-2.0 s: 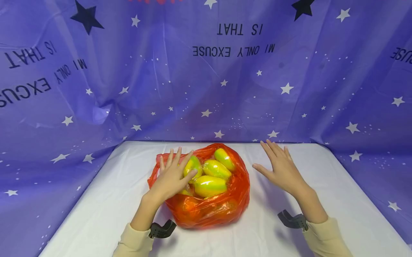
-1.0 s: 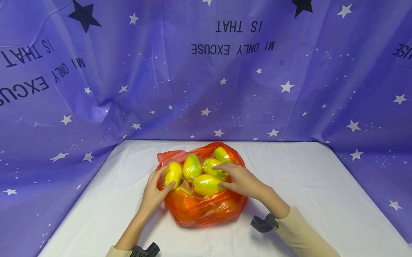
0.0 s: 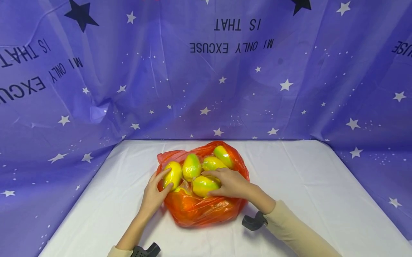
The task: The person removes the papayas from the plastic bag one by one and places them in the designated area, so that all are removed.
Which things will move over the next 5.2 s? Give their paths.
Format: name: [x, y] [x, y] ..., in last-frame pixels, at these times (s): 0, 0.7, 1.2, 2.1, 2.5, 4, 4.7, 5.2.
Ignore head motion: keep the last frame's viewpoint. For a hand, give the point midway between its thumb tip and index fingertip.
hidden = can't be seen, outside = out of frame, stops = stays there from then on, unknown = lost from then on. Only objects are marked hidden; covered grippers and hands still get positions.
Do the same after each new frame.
plastic-wrapped yellow-green papaya: [207, 186] [207, 181] [211, 169] [225, 151] [234, 152] [256, 160] [259, 162] [259, 163]
right hand: [204, 185] [203, 179] [209, 167] [225, 147] [233, 147] [257, 154] [260, 158] [260, 158]

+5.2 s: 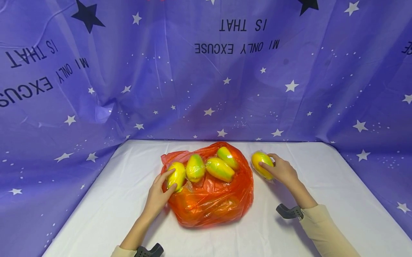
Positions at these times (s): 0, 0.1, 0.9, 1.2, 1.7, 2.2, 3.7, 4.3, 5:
right hand: [264, 160] [265, 160] [267, 161] [269, 159] [262, 154] [244, 154] [216, 164] [215, 168] [217, 168]

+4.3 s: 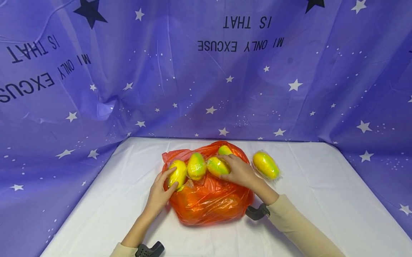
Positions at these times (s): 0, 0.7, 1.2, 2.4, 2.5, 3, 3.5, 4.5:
plastic-wrapped yellow-green papaya: [220, 168] [219, 168] [219, 165] [231, 159] [233, 158] [244, 156] [252, 155] [272, 155]
right hand: [217, 167] [218, 167] [219, 163] [231, 155] [234, 154] [246, 152] [256, 150] [277, 151]

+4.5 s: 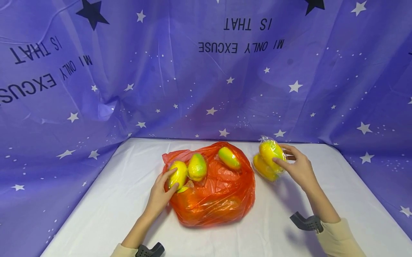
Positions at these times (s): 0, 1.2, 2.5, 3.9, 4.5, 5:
plastic-wrapped yellow-green papaya: [272, 156] [285, 159] [285, 164] stops
right hand: [277, 152] [291, 154] [288, 160] [284, 154] [258, 154] [231, 156]

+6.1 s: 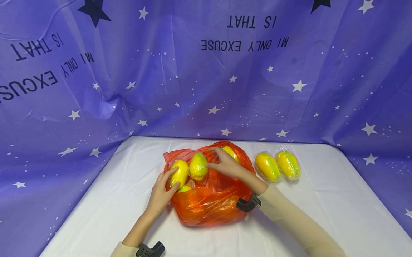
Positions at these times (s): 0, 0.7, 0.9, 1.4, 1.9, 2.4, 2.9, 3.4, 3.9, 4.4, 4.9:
plastic-wrapped yellow-green papaya: [198, 166] [199, 166] [199, 166] [198, 167] [201, 167] [207, 165] [217, 163] [229, 163] [244, 164] [257, 165] [269, 164]
right hand: [205, 157] [197, 162] [195, 163] [195, 164] [198, 164] [205, 161] [216, 159] [230, 159] [248, 161] [260, 162] [274, 162]

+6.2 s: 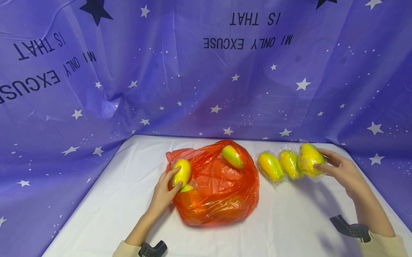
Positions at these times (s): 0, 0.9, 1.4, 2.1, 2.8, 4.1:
plastic-wrapped yellow-green papaya: [312, 160] [316, 164] [315, 167] stops
right hand: [316, 157] [320, 160] [318, 164] [315, 165] [318, 159] [254, 153]

